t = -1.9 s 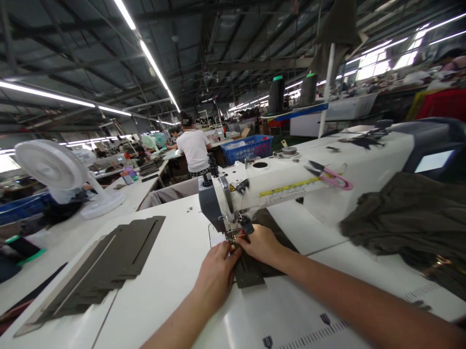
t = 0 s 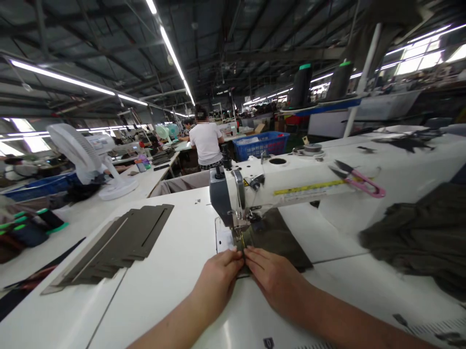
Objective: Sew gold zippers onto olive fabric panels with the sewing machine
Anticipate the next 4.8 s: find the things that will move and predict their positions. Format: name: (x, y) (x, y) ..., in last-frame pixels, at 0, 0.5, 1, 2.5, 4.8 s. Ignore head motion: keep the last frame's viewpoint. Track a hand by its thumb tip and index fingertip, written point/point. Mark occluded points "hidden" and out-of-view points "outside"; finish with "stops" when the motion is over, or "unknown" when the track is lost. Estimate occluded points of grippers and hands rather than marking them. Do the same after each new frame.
olive fabric panel with gold zipper: (269, 240) (267, 231) (264, 231) (263, 226) (289, 269)
left hand: (239, 267)/(249, 263) (237, 248)/(244, 248) (236, 252)/(244, 252) (236, 246)/(237, 250) (265, 276)/(276, 273)
right hand: (254, 268)/(241, 258) (251, 250)/(238, 242) (252, 248)/(241, 245) (246, 242)/(240, 246) (270, 206)/(272, 203)

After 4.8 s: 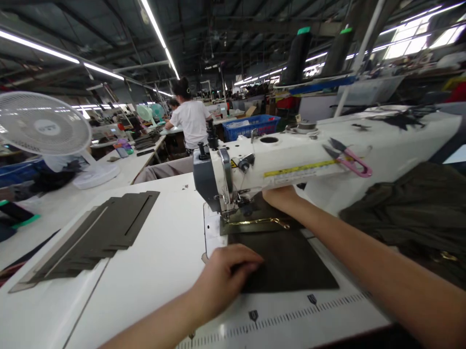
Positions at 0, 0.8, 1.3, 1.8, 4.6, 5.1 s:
olive fabric panel with gold zipper: (275, 250) (268, 248) (269, 247) (263, 241) hidden hidden
left hand: (252, 258)/(262, 255) (223, 234)/(230, 232) (226, 231)/(231, 230) (224, 226)/(229, 226) unknown
right hand: (258, 190)/(261, 188) (238, 231)/(233, 230) (239, 229)/(232, 228) (238, 224)/(232, 227) outside outside

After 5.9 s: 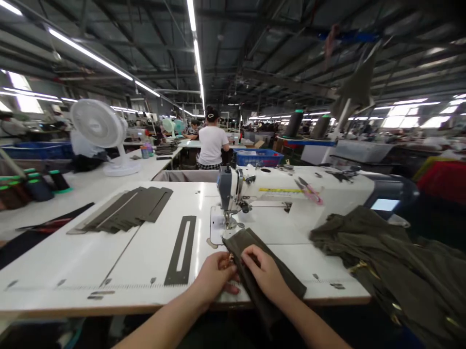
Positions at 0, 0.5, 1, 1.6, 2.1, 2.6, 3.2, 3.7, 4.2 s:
olive fabric panel with gold zipper: (264, 276) (260, 276) (277, 262) (267, 272) (262, 267) (256, 252) (259, 268) (255, 266) (251, 263)
slotted olive zipper facing strip: (181, 249) (181, 249) (181, 249) (181, 249) (181, 249) (181, 249) (183, 250) (206, 276) (211, 270)
left hand: (247, 265)/(241, 261) (238, 265)/(247, 251) (249, 249)/(248, 238) (250, 299)/(239, 244) (248, 298)/(239, 242) (245, 294)/(243, 289) (195, 320)/(191, 252) (187, 332)/(192, 283) (193, 263)/(197, 257)
right hand: (243, 255)/(242, 261) (260, 255)/(263, 255) (289, 245)/(287, 235) (270, 233)/(272, 237) (249, 262)/(243, 242) (246, 268)/(238, 253) (239, 260)/(232, 243) unknown

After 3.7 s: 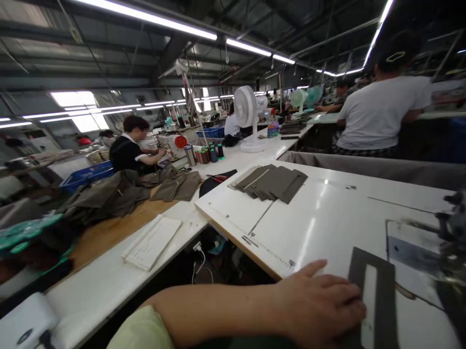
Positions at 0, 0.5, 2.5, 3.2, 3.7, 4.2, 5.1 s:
slotted olive zipper facing strip: (371, 302) (371, 297) (389, 303) (435, 342) (447, 322) (450, 321) (437, 311)
left hand: outside/(364, 303) (355, 273)/(361, 269) (448, 307)/outside (456, 304)/outside outside outside outside

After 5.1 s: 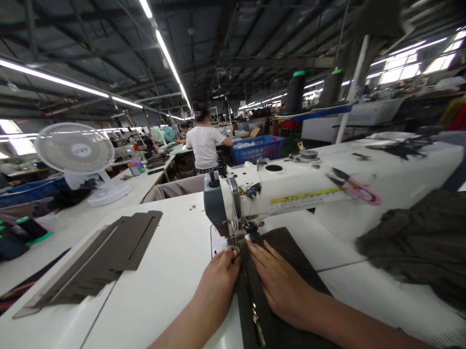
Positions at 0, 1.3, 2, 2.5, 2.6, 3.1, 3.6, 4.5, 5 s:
olive fabric panel with gold zipper: (284, 286) (286, 280) (271, 253) (269, 246) (271, 244) (271, 244) (267, 246) (269, 243) (270, 243)
slotted olive zipper facing strip: (250, 293) (250, 279) (243, 253) (242, 246) (242, 246) (241, 253) (240, 253) (244, 246) (241, 246)
left hand: (238, 269)/(245, 261) (239, 294)/(247, 282) (230, 263)/(240, 257) (231, 265)/(239, 263) (233, 266)/(239, 266) (229, 271)/(238, 266) (240, 275)/(236, 281) (245, 276)/(243, 279) (245, 281)/(244, 284)
right hand: (256, 278)/(240, 254) outside/(249, 338) (248, 286)/(242, 288) (246, 272)/(243, 270) (243, 271)/(244, 261) (249, 246)/(245, 251) (245, 247)/(244, 251) (248, 241)/(249, 243) (249, 239)/(250, 240)

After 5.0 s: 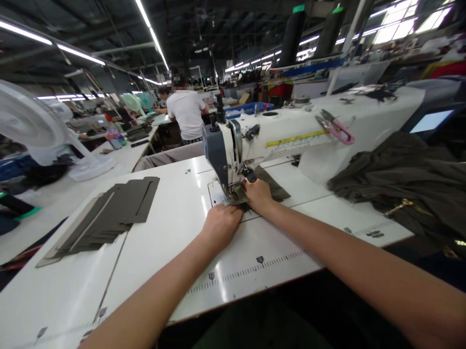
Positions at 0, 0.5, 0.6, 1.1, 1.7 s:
left hand: (241, 215)/(239, 219) (237, 219)/(243, 215) (238, 218)/(242, 215) (235, 206)/(238, 205) (230, 203)/(232, 206)
right hand: (242, 189)/(243, 191) (252, 208)/(240, 209) (252, 207)/(240, 209) (248, 198)/(240, 203) (246, 194)/(241, 200)

